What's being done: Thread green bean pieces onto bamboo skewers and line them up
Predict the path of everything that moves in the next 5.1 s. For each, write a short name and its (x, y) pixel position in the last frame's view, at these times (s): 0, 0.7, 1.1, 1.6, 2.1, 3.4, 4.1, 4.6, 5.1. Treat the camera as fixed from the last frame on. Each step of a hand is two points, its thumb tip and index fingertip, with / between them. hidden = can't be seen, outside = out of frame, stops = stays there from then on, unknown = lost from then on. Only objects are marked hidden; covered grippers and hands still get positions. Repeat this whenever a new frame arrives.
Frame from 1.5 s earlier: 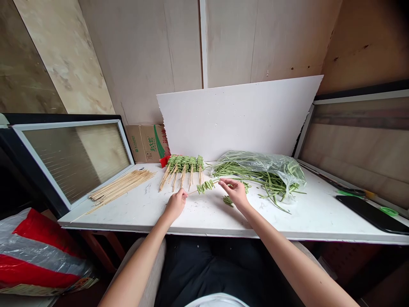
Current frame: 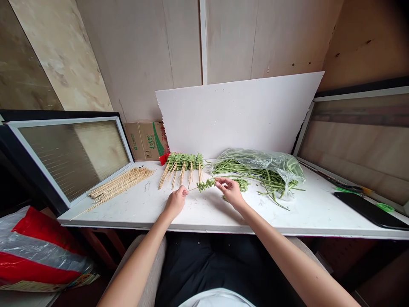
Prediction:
short green bean piece: (215, 182) (217, 208) (218, 207) (212, 203) hidden hidden hidden hidden hidden
short green bean piece: hidden hidden hidden hidden hidden hidden hidden (233, 192) (229, 184)
right hand: (215, 182)/(215, 183) (219, 183)/(219, 181) (221, 208)/(217, 207) (218, 209)/(218, 207) (237, 183)/(237, 183) (223, 196)/(226, 199) (241, 182)/(245, 188) (235, 196)/(234, 196) (227, 184)/(228, 186)

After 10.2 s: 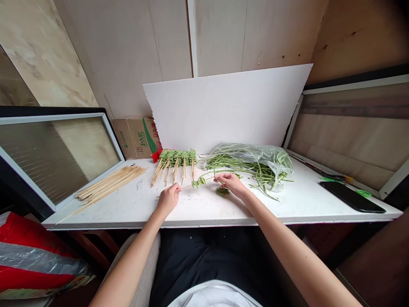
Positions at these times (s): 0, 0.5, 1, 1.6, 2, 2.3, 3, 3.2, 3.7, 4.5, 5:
short green bean piece: (215, 176) (213, 175) (212, 176) (212, 176) (211, 176) (211, 176) (206, 179) stops
short green bean piece: hidden hidden hidden hidden hidden hidden hidden hidden hidden (225, 186) (221, 178)
right hand: (216, 176)/(215, 181) (214, 176)/(213, 180) (213, 177)/(213, 181) (213, 177)/(212, 181) (211, 176)/(210, 181) (211, 177)/(211, 181) (206, 180)/(207, 184) (205, 179)/(208, 185) (212, 176)/(211, 179) (225, 192)/(224, 190) (220, 179)/(223, 181)

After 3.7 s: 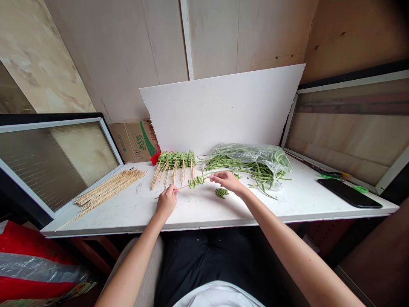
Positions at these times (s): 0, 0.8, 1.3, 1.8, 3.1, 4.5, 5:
short green bean piece: hidden (224, 186) (219, 179) (215, 179) (213, 178) stops
right hand: (210, 178)/(210, 180) (224, 193)/(223, 191) (218, 180)/(221, 182) (216, 178)/(217, 183) (215, 178)/(216, 184) (211, 177)/(211, 181) (211, 178)/(210, 183)

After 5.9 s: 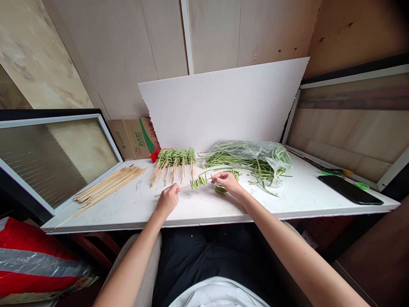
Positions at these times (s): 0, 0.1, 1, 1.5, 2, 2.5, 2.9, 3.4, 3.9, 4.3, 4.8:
short green bean piece: hidden hidden (224, 183) (220, 178) (215, 175) (214, 174) (214, 175) (213, 176) stops
right hand: (212, 178)/(213, 182) (210, 180)/(211, 183) (223, 189)/(224, 187) (218, 182)/(219, 183) (217, 172)/(214, 176) (217, 173)/(214, 177) (217, 174)/(214, 177) (216, 176)/(214, 180) stops

